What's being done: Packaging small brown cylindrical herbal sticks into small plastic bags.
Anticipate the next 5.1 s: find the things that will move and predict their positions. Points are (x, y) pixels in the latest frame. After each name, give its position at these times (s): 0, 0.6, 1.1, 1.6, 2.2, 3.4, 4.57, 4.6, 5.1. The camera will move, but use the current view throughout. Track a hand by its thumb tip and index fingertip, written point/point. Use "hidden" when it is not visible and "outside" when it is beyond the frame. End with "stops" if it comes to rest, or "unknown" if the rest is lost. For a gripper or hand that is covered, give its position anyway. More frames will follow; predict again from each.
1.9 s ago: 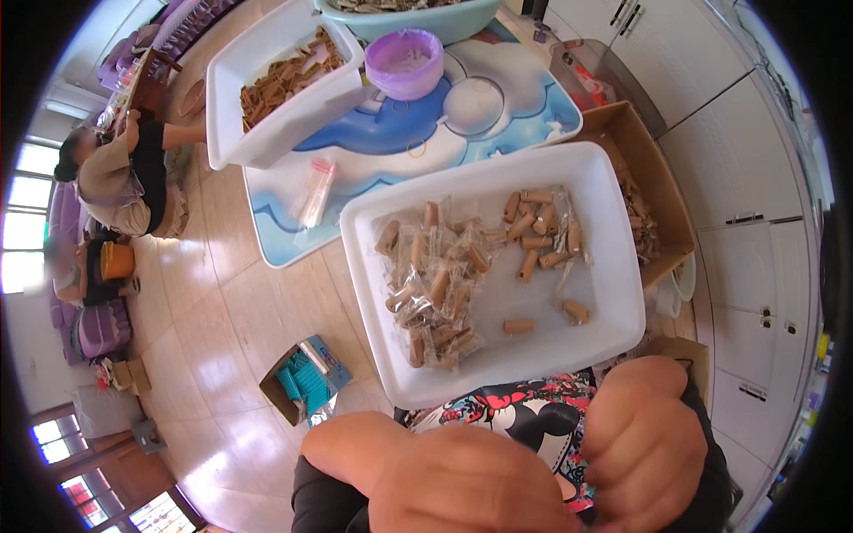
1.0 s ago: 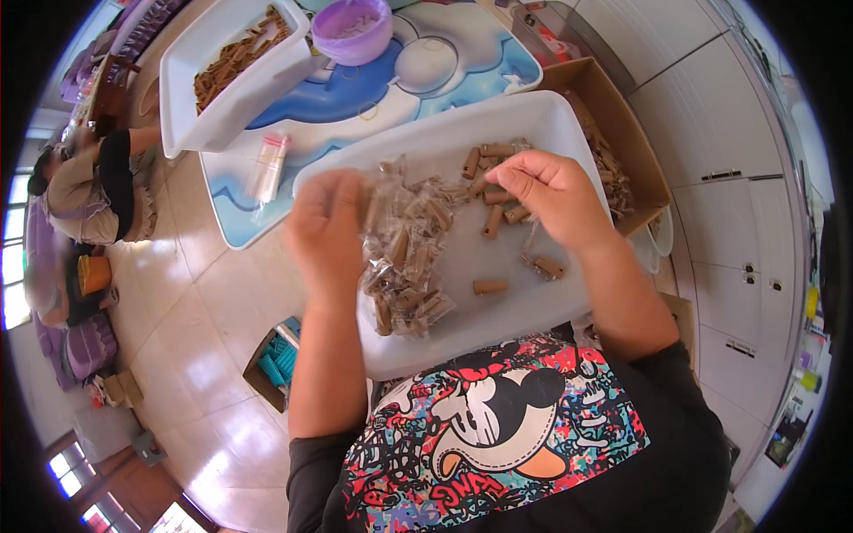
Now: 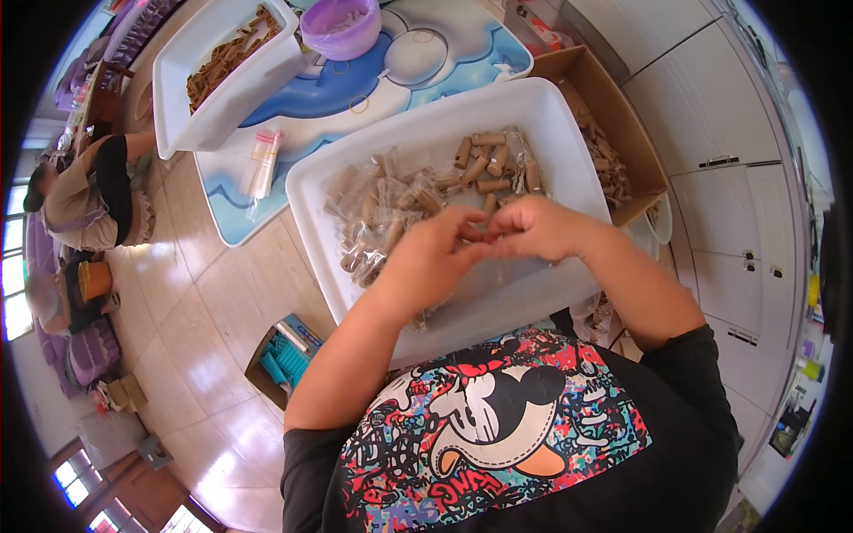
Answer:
brown cylindrical herbal stick: (461, 241) (430, 195) (437, 205) (447, 201) (438, 196) (454, 201) hidden hidden (437, 208)
left hand: (484, 250)/(483, 229) (419, 184)/(427, 187) (440, 208)/(434, 190) (452, 219)/(445, 191) (446, 222)/(442, 197) (429, 196)/(437, 191) outside outside (428, 228)/(412, 193)
right hand: (499, 260)/(498, 252) (488, 216)/(481, 222) (494, 214)/(489, 185) (520, 156)/(523, 145) (531, 159)/(516, 162) (474, 219)/(460, 188) (585, 489)/(565, 515) (585, 491)/(564, 517) (462, 224)/(453, 181)

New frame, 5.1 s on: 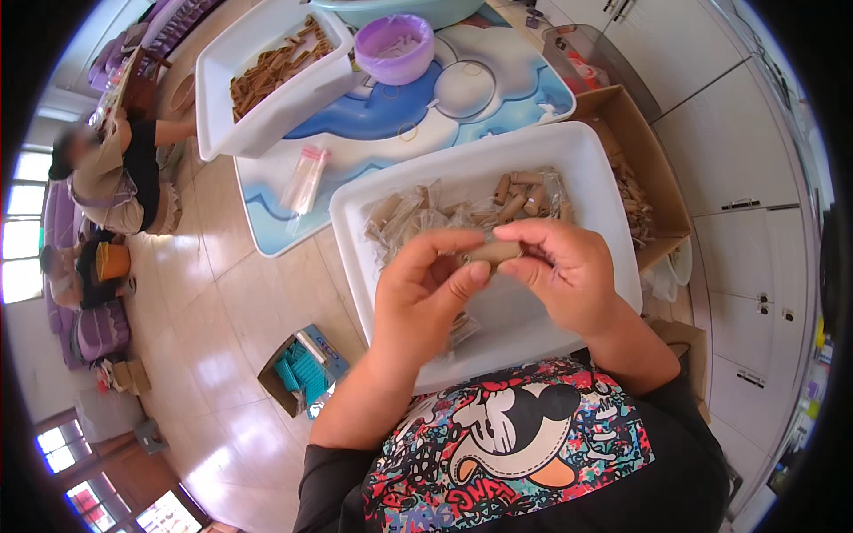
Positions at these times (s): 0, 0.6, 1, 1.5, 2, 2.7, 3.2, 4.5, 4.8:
brown cylindrical herbal stick: (493, 253) (507, 219) (507, 222) (510, 225) (491, 245) (484, 264) (468, 254) (484, 283) (472, 275)
small clear plastic bag: hidden (280, 236) (449, 279) (450, 286) (460, 271) (475, 282) (468, 256) (484, 280) (475, 270)
left hand: (478, 267)/(464, 232) (276, 221)/(275, 226) (442, 263)/(433, 264) (445, 271)/(442, 265) (464, 271)/(462, 262) (481, 279)/(482, 265) (477, 254)/(479, 234) (472, 262)/(479, 253) (453, 252)/(460, 242)
right hand: (507, 266)/(505, 226) (519, 229)/(516, 201) (520, 238)/(525, 208) (523, 243)/(529, 215) (508, 255)/(504, 228) (499, 268)/(491, 245) (498, 245)/(495, 241) (484, 247)/(489, 238) (561, 172)/(547, 172)

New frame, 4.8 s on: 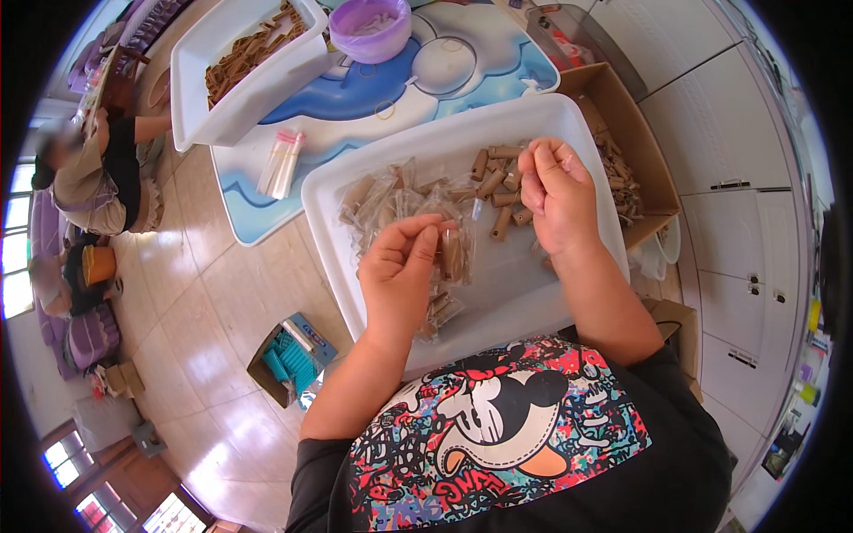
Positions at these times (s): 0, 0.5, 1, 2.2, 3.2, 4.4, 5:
brown cylindrical herbal stick: (453, 253) (454, 251) (453, 249) (392, 210) stops
brown cylindrical herbal stick: hidden hidden hidden (559, 269) (506, 223) (480, 225) (462, 231)
small clear plastic bag: (456, 248) (456, 247) (454, 244) (392, 207) stops
left hand: (432, 230)/(439, 220) (426, 232)/(429, 225) (421, 243)/(433, 239) (535, 249)/(537, 244) (505, 228)/(500, 192) (490, 232)/(490, 205) (472, 246)/(464, 213)
right hand: (544, 145)/(530, 145) (472, 220)/(469, 221) (475, 211)/(468, 222) (620, 148)/(599, 151) (540, 190)/(534, 199) (498, 238)/(493, 204) (546, 227)/(545, 219)

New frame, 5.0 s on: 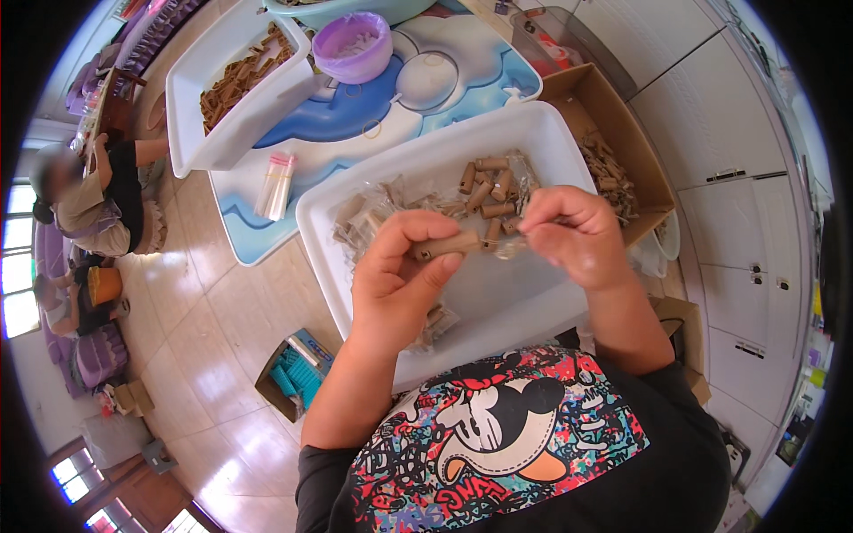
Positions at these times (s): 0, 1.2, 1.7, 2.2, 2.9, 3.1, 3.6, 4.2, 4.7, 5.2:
brown cylindrical herbal stick: (446, 247) (466, 282) (478, 216) (463, 223) (481, 210) (467, 225) (464, 249) (440, 260) (448, 260) (458, 271)
small clear plastic bag: hidden hidden hidden (252, 219) (404, 269) (416, 269) (448, 276) (443, 266) (449, 255) (459, 267)
left hand: (458, 260)/(448, 229) (454, 306)/(443, 260) (264, 192)/(240, 196) (240, 229)/(239, 228) (399, 251)/(396, 259) (414, 251)/(411, 254) (444, 265)/(450, 248) (443, 255)/(443, 223) (440, 244)/(446, 233) (450, 252)/(457, 238)
right hand: (529, 238)/(529, 230) (534, 309)/(516, 260) (496, 222)/(489, 196) (482, 229)/(472, 201) (503, 226)/(499, 199) (493, 237)/(486, 212) (485, 249)/(469, 226) (464, 271)/(457, 243) (479, 222)/(481, 220) (450, 223)/(457, 225)

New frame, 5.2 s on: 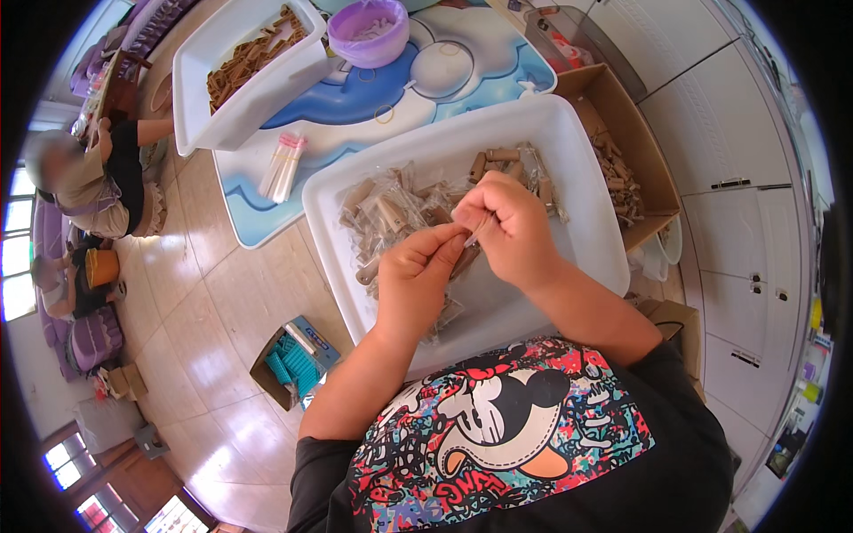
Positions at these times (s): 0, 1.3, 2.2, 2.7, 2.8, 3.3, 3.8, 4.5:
brown cylindrical herbal stick: (465, 259) (454, 252) (402, 254) hidden hidden hidden hidden hidden
brown cylindrical herbal stick: hidden hidden hidden hidden hidden (475, 203) (464, 221) (474, 232)
small clear plastic bag: (467, 255) (455, 248) (405, 252) hidden hidden hidden hidden hidden
left hand: (458, 240)/(465, 226) (435, 234)/(436, 225) (383, 227)/(387, 220) (503, 232)/(495, 220) (495, 229)/(488, 218) (466, 223)/(466, 196) (457, 236)/(454, 212) (459, 225)/(465, 217)
right hand: (460, 210)/(467, 212) (466, 223)/(463, 224) (479, 210)/(474, 214) (574, 150)/(550, 146) (577, 154)/(554, 149) (528, 219)/(522, 202) (533, 187)/(534, 197) (496, 253)/(488, 217)

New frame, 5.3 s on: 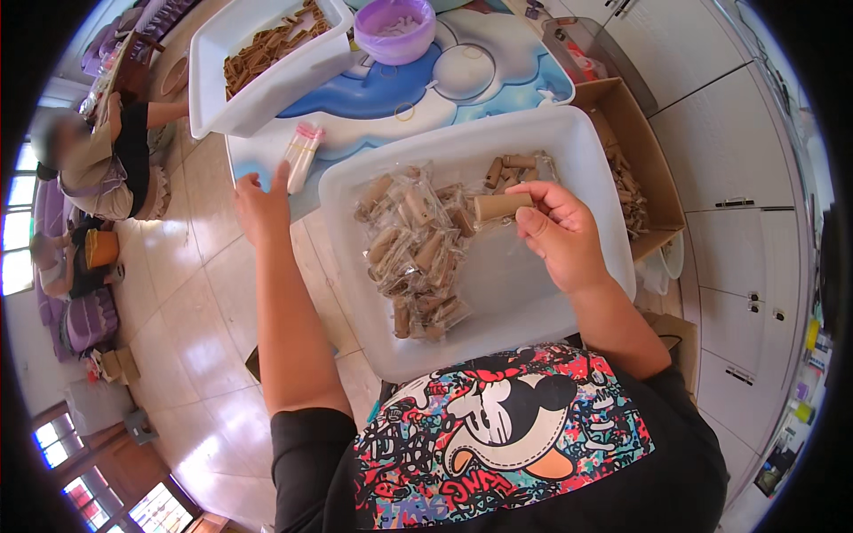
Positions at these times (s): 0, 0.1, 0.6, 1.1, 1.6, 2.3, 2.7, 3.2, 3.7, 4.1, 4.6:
brown cylindrical herbal stick: (504, 207) (505, 206) (504, 211) (507, 201) (498, 217) (484, 242) (474, 265) (467, 263) (475, 254) (489, 258) (472, 252)
small clear plastic bag: hidden hidden (267, 194) (436, 252) (438, 247) (480, 239) (477, 264) (470, 255) (478, 247) (489, 254) (474, 246)
left hand: (287, 165)/(265, 172) (291, 169)/(278, 179) (254, 198)/(255, 195) (419, 237)/(415, 240) (419, 250)/(413, 237) (479, 265)/(474, 239) (471, 252)/(482, 247) (453, 230)/(473, 231) (464, 225)/(471, 223) (483, 243)/(487, 234) (455, 224)/(461, 217)
right hand: (520, 213)/(513, 195) (521, 212)/(512, 190) (522, 227)/(521, 199) (523, 221)/(527, 188) (518, 229)/(520, 199) (508, 235)/(502, 213) (503, 244)/(498, 217) (491, 250)/(492, 236) (514, 219)/(510, 210) (488, 209)/(492, 211) (498, 221)/(492, 217)

